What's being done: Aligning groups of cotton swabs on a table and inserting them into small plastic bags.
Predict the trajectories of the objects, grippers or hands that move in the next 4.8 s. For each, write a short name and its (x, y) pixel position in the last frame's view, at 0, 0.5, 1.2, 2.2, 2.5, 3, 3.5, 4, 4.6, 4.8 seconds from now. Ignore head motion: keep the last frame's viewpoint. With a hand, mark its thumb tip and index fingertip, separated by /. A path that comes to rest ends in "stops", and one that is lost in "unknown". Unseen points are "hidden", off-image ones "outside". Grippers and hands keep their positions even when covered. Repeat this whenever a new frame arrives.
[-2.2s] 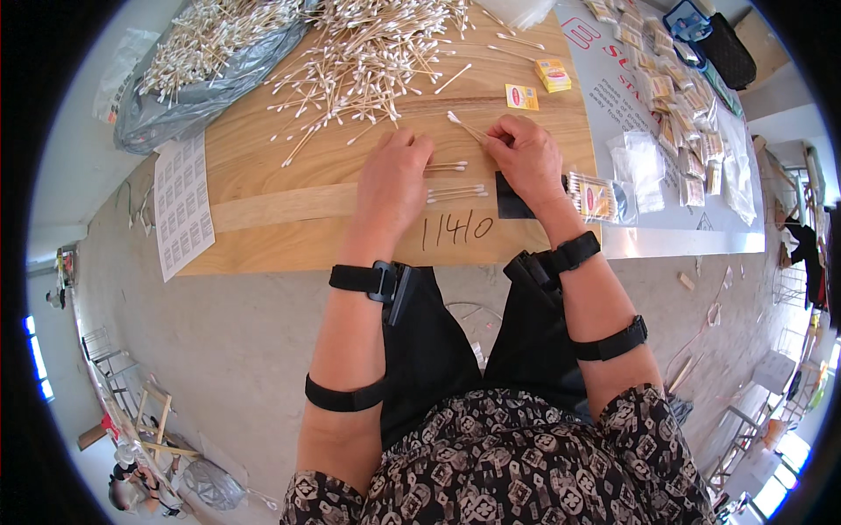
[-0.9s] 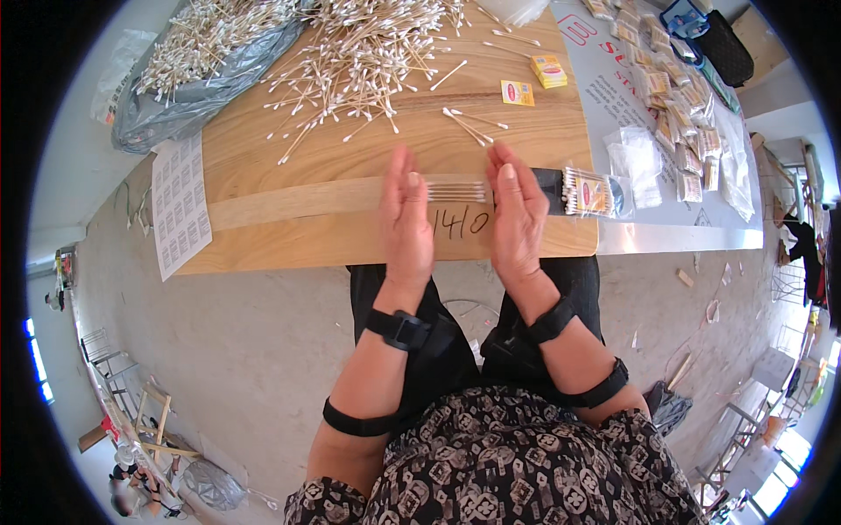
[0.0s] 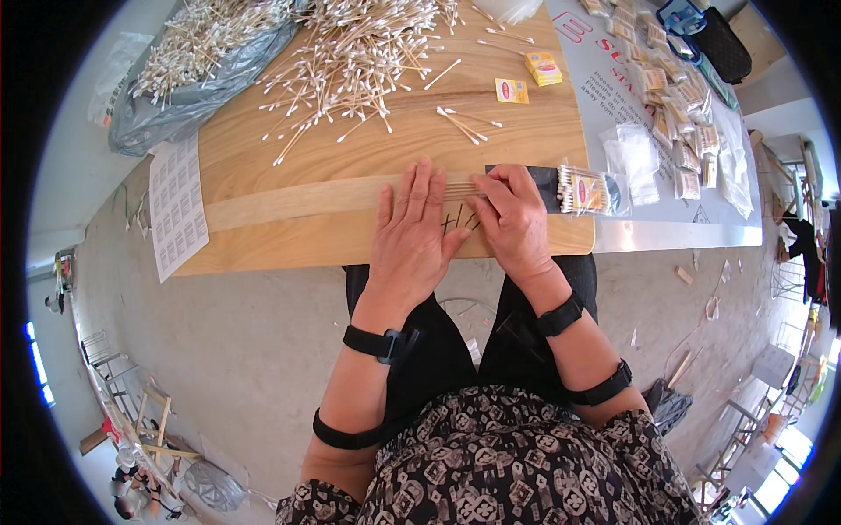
pair of cotton swabs: (461, 126) (461, 126) (461, 126) (461, 126) (461, 126) (461, 126) (460, 124) (456, 138) stops
right hand: (475, 202)/(478, 182) (482, 196)/(488, 173) (485, 171)/(485, 165) (479, 199)/(481, 187) (484, 190)/(487, 173) (498, 168)/(493, 146) (480, 144)/(481, 139) (482, 146)/(481, 140) (481, 198)/(481, 194) (477, 201)/(479, 196)

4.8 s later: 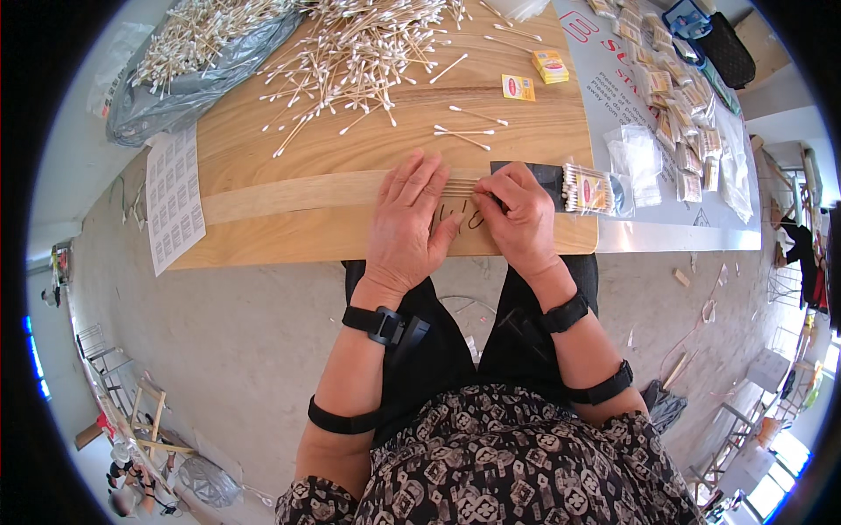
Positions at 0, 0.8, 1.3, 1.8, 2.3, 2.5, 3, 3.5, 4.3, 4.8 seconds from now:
pair of cotton swabs: (463, 135) (463, 135) (463, 135) (463, 135) (463, 135) (463, 135) (463, 135) (463, 135) (463, 135) (450, 151)
cotton swab: (448, 68) (448, 68) (448, 68) (448, 68) (448, 68) (448, 68) (448, 68) (448, 68) (446, 95) hidden
right hand: (480, 198)/(483, 193) (481, 197)/(481, 193) (483, 196)/(482, 192) (482, 196)/(482, 192) (482, 197)/(483, 188) (481, 193)/(483, 181) (488, 135)/(494, 117) (463, 100)/(460, 91) (469, 92)/(474, 91) (465, 144)/(471, 140)

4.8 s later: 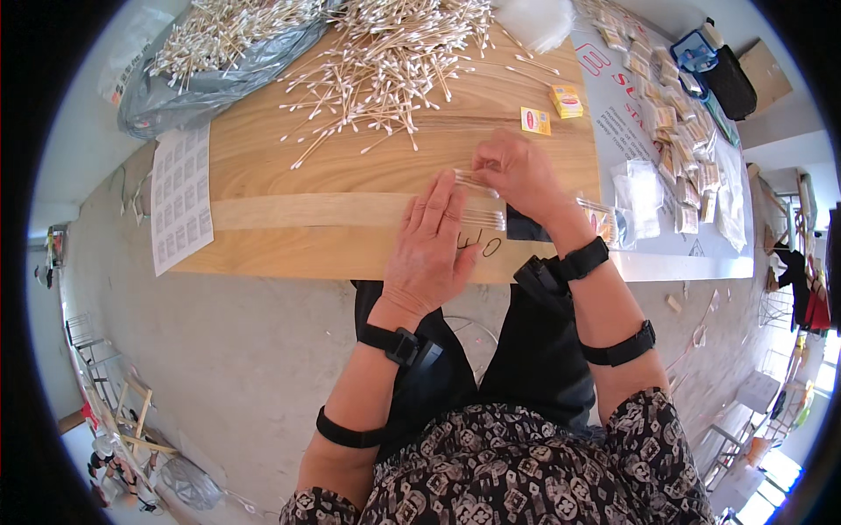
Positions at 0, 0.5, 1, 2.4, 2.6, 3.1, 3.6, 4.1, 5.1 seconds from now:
row of aligned cotton swabs: (474, 217) (472, 196) (475, 210) (482, 211) stops
pair of cotton swabs: (476, 182) (496, 180) hidden hidden hidden hidden hidden hidden hidden
left hand: (475, 246)/(462, 187) (485, 222)/(464, 162) (468, 181)/(444, 145) (498, 249)/(473, 186) unknown
right hand: (481, 172)/(488, 168) (528, 176)/(524, 167) (518, 177)/(502, 157) (506, 230)/(509, 224) (507, 232)/(508, 225) (506, 229)/(508, 220) (506, 229)/(507, 222) (506, 227)/(507, 208) (426, 139)/(436, 139)

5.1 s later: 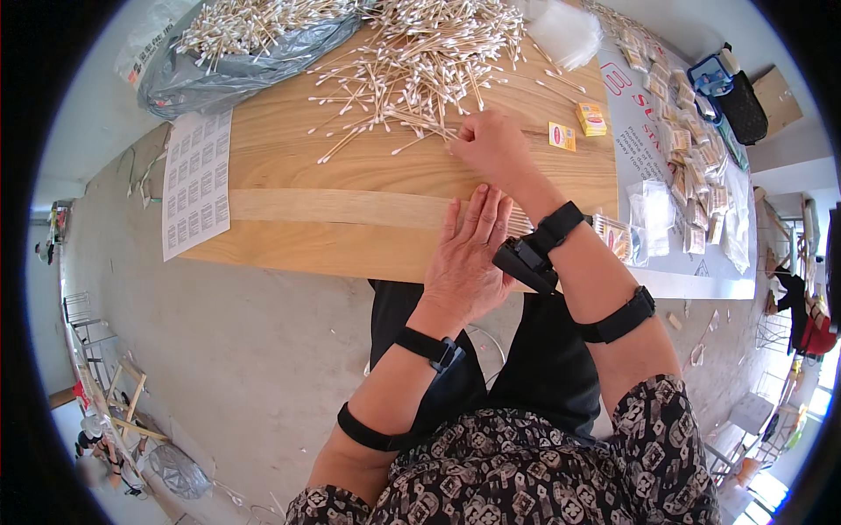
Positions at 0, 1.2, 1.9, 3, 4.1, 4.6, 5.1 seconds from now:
cotton swab: (444, 134) (499, 182) (494, 178) hidden hidden hidden hidden
left hand: (514, 264)/(503, 204) (468, 189)/(465, 171) (460, 187)/(468, 180) (490, 173)/(485, 149) (477, 199)/(464, 166) (518, 245)/(505, 194) (518, 245)/(507, 192)
right hand: (455, 145)/(464, 146) (515, 192)/(526, 188) (511, 187)/(516, 182) (549, 175)/(529, 159) (568, 198)/(549, 177) (539, 213)/(540, 210) (543, 197)/(537, 199)

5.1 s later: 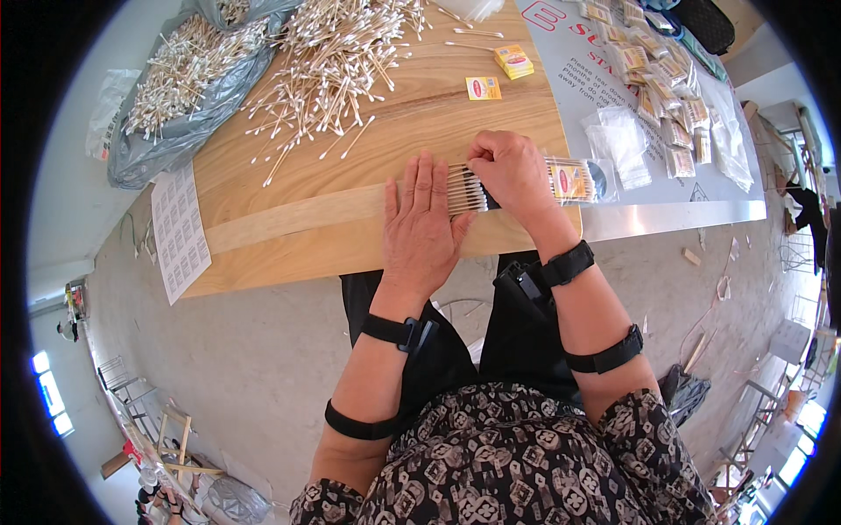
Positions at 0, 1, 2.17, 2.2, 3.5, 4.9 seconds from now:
row of aligned cotton swabs: (456, 190) (456, 190) (455, 194) (455, 194) (525, 181) hidden
right hand: (481, 155)/(475, 159) (480, 147)/(484, 150) (475, 217)/(463, 178) (474, 219)/(463, 178) (550, 207)/(566, 160) (608, 162)/(612, 149)

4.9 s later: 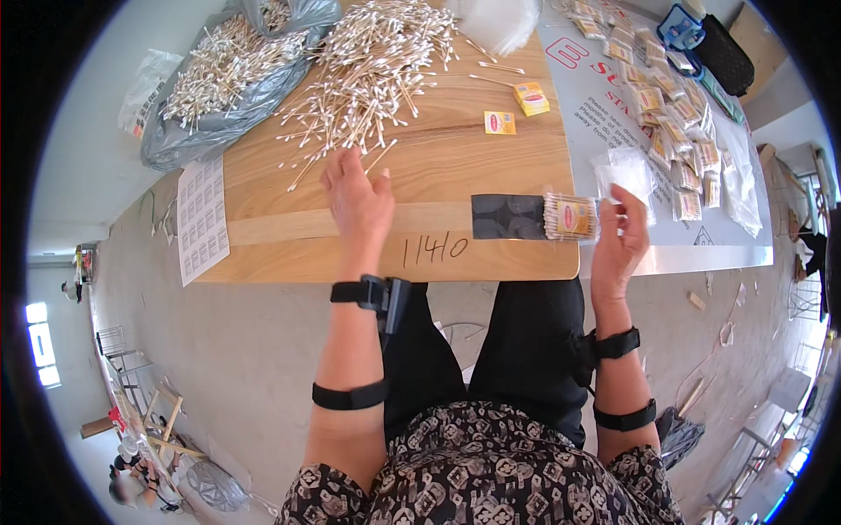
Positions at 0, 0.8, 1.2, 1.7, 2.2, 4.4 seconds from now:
cotton swab: (380, 156) (435, 203) (434, 208) (437, 209) (427, 211) (442, 215)
cotton swab: hidden (455, 180) (438, 199) (440, 199) (431, 195) (445, 210)
cotton swab: hidden hidden hidden (430, 154) (425, 185) (440, 206)
left hand: (382, 170)/(361, 146) (419, 215)/(419, 206) (424, 216)/(419, 208) (419, 213)/(419, 206) (381, 213)/(376, 182) (423, 212)/(419, 203)
right hand: (612, 202)/(617, 190) (447, 163)/(466, 156) (402, 132)/(416, 127) (445, 162)/(456, 162) (433, 170)/(427, 156) (446, 98)/(459, 106)

